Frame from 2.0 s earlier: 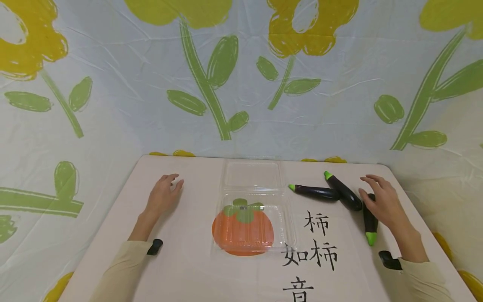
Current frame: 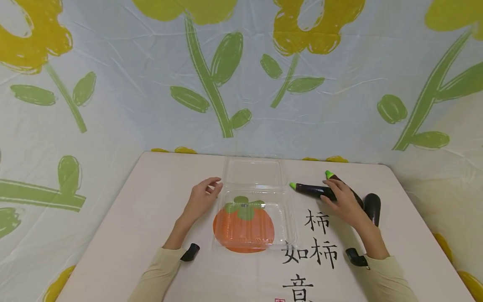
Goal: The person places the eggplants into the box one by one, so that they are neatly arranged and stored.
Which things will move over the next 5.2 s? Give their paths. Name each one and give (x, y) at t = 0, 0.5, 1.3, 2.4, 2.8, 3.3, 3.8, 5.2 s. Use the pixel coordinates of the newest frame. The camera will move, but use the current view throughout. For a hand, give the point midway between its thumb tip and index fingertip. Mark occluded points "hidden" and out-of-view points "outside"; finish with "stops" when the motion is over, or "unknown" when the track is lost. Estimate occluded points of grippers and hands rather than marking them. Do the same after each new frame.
dark purple eggplant with green stem: (315, 191) (315, 191) (316, 189) (297, 186) (284, 191) (271, 196) (260, 201) (258, 207)
right hand: (325, 191) (323, 193) (325, 193) (305, 191) (292, 195) (279, 200) (270, 204) (269, 207)

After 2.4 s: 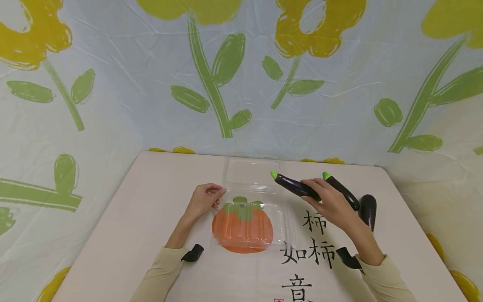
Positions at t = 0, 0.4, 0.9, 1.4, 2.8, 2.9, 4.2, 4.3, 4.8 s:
dark purple eggplant with green stem: (296, 187) (284, 191) (270, 196) (260, 201) (257, 207) stops
right hand: (304, 192) (292, 195) (278, 200) (269, 204) (268, 207) (270, 207) (309, 189) (312, 188) (328, 186)

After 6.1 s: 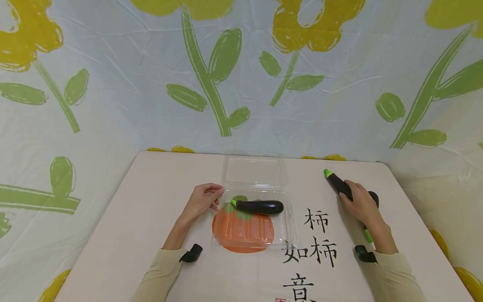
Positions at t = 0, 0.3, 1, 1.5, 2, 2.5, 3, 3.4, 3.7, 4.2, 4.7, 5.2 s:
dark purple eggplant with green stem: (343, 189) (341, 189) (335, 190) (328, 188) (318, 188) (307, 189) (293, 191) (280, 196) (269, 202) (258, 211) (257, 218) (257, 219)
right hand: (346, 189) (345, 190) (340, 192) (335, 192) (325, 192) (316, 193) (302, 196) (289, 200) (279, 204) (266, 215) (262, 221) (264, 220)

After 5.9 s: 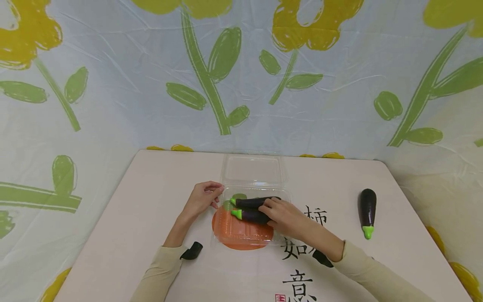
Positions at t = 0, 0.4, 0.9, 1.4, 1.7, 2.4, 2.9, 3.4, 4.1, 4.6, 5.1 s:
right hand: (265, 218) (265, 216) (272, 211) (286, 204) (296, 201) (315, 200) (328, 200) (342, 201) (358, 206) (364, 209) (378, 215)

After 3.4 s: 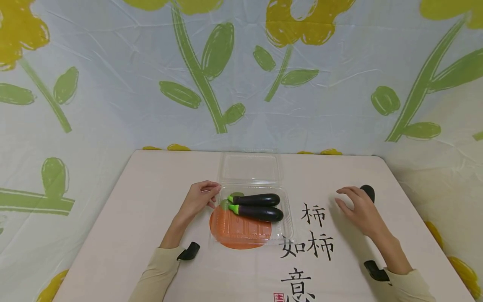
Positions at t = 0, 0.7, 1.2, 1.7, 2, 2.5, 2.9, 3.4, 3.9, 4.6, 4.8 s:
dark purple eggplant with green stem: (369, 196) (369, 196) (369, 209) (373, 211) (374, 211) (369, 215) (366, 210) (363, 208) (355, 207) (344, 209) (339, 211)
right hand: (340, 198) (356, 203) (363, 205) (377, 212) (380, 213) (375, 213) (372, 212) (365, 210) (357, 208) (342, 207) (341, 207)

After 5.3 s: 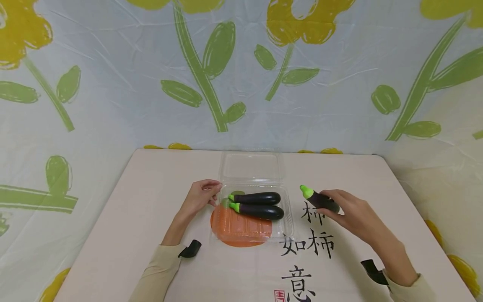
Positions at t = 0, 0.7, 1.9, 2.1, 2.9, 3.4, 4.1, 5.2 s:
dark purple eggplant with green stem: (321, 200) (300, 203) (263, 215) (260, 218) (256, 222) (255, 222) (256, 223) (259, 224)
right hand: (324, 205) (301, 207) (265, 221) (262, 223) (258, 227) (255, 227) (258, 223) (279, 193)

